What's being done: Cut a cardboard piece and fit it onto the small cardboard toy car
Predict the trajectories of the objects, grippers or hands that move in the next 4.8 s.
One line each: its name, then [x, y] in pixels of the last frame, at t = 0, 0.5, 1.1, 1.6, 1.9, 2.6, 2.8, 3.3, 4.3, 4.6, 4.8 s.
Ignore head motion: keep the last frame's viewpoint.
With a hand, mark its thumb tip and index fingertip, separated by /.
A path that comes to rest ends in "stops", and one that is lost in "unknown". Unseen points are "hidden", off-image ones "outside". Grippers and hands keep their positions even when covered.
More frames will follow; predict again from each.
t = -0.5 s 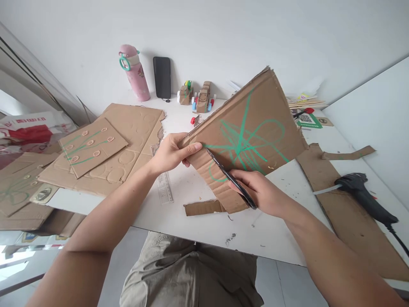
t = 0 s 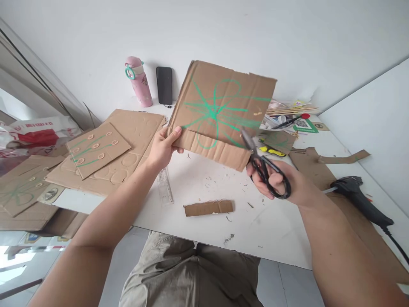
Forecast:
black-handled scissors: [262, 164] [248, 163] [233, 183] [235, 184] [235, 185] [235, 185] [237, 184] [236, 185] [232, 188] stops
cardboard sheet with green starburst drawing: [215, 113] [183, 101] [210, 115] [208, 114] [209, 112] [209, 114] [208, 116] [211, 114] [214, 111] [219, 110] [219, 110]
left hand: [187, 123]/[175, 135] [202, 141]/[193, 142] [223, 157]/[208, 167] [225, 158]/[209, 169] [224, 159]/[210, 170] [225, 160]/[210, 170] [225, 160]/[209, 171] [227, 159]/[208, 172] [228, 165]/[211, 173] [231, 168]/[214, 175] [232, 169]/[214, 176]
right hand: [255, 177]/[248, 177] [262, 169]/[235, 174] [221, 198]/[220, 191] [222, 195]/[222, 191] [218, 192]/[227, 192] [219, 192]/[227, 192] [223, 190]/[225, 190] [219, 193]/[227, 192] [214, 181]/[234, 191] [210, 185]/[229, 192] [210, 183]/[229, 191]

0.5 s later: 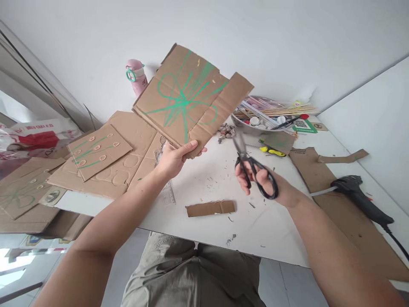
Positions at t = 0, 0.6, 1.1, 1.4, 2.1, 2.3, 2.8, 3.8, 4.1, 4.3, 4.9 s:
black-handled scissors: [249, 164] [235, 183] [236, 185] [236, 186] [237, 185] [238, 184] [237, 185] [234, 188] stops
cardboard sheet with green starburst drawing: [184, 102] [213, 117] [211, 117] [212, 115] [212, 116] [211, 118] [215, 116] [217, 113] [221, 112] [222, 113] [239, 121]
left hand: [203, 142]/[195, 143] [225, 158]/[210, 168] [227, 159]/[211, 169] [226, 160]/[211, 171] [227, 160]/[212, 171] [227, 160]/[211, 172] [228, 160]/[210, 173] [230, 165]/[213, 174] [233, 168]/[216, 176] [234, 169]/[216, 177] [239, 179]/[221, 189]
right hand: [264, 169]/[237, 174] [223, 198]/[221, 192] [224, 195]/[223, 192] [219, 192]/[228, 192] [221, 192]/[229, 192] [225, 191]/[226, 191] [221, 193]/[228, 192] [215, 182]/[236, 191] [211, 185]/[231, 192] [212, 184]/[231, 192] [214, 188]/[217, 193]

